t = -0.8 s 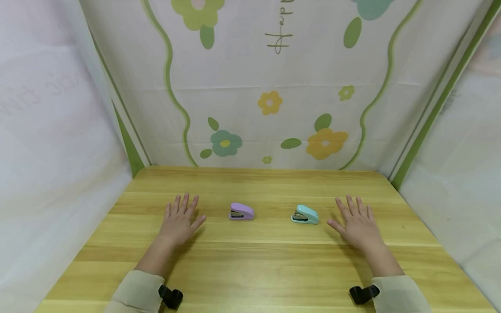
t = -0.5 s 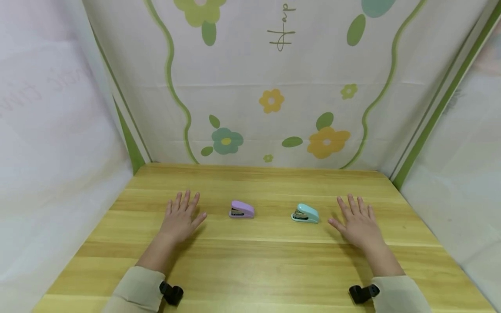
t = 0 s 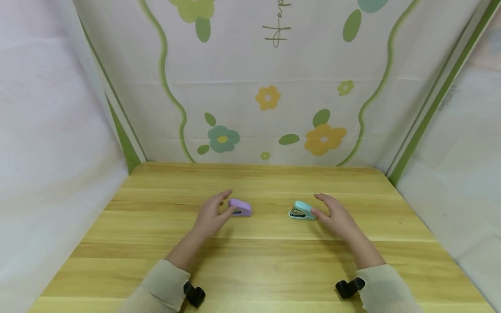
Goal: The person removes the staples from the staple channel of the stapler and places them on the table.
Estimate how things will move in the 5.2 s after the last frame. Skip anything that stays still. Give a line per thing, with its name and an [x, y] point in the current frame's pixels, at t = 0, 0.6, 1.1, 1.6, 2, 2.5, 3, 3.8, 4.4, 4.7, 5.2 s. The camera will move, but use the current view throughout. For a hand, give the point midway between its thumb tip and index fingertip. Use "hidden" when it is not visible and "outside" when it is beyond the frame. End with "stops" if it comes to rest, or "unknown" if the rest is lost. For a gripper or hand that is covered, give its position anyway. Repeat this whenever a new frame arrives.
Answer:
left hand: [233, 201] [281, 209] [295, 211] stops
right hand: [315, 203] [300, 205] [297, 205] [296, 205] [297, 205] [304, 201] [318, 200] [331, 204] [334, 203] [336, 197] [307, 211]

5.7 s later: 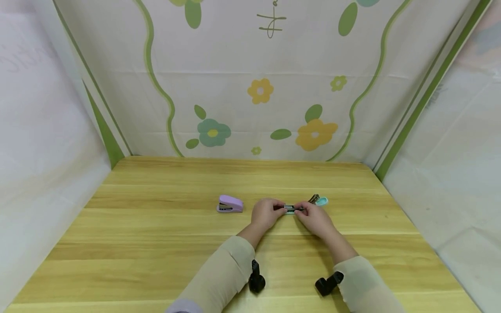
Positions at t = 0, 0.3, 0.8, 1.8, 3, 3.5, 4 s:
silver strip of staples: hidden hidden hidden [294, 207] [308, 231] stops
right hand: [295, 211] [293, 211] [292, 208] [297, 209] [311, 233] stops

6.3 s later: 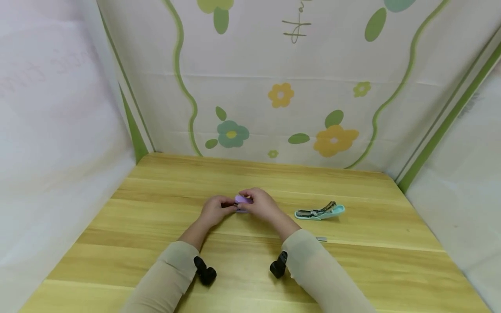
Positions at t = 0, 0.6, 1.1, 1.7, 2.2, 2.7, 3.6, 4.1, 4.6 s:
purple mini stapler: [243, 203] [243, 204] [249, 205] [253, 206] stops
right hand: [238, 201] [241, 199] [252, 195] [266, 199] [272, 203] [272, 198] [243, 211] stops

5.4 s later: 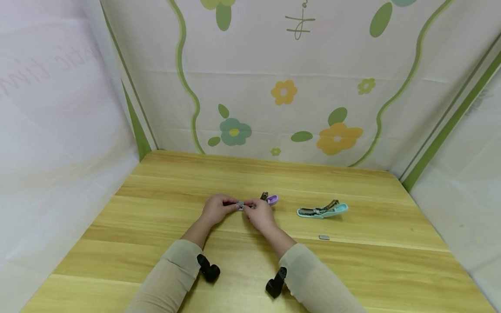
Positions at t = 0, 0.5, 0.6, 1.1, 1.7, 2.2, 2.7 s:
silver strip of staples: hidden [247, 202] [247, 202] [245, 205] [253, 218] [253, 228] [252, 231]
right hand: [242, 206] [241, 204] [241, 204] [244, 206] [253, 222] [253, 232] [253, 235]

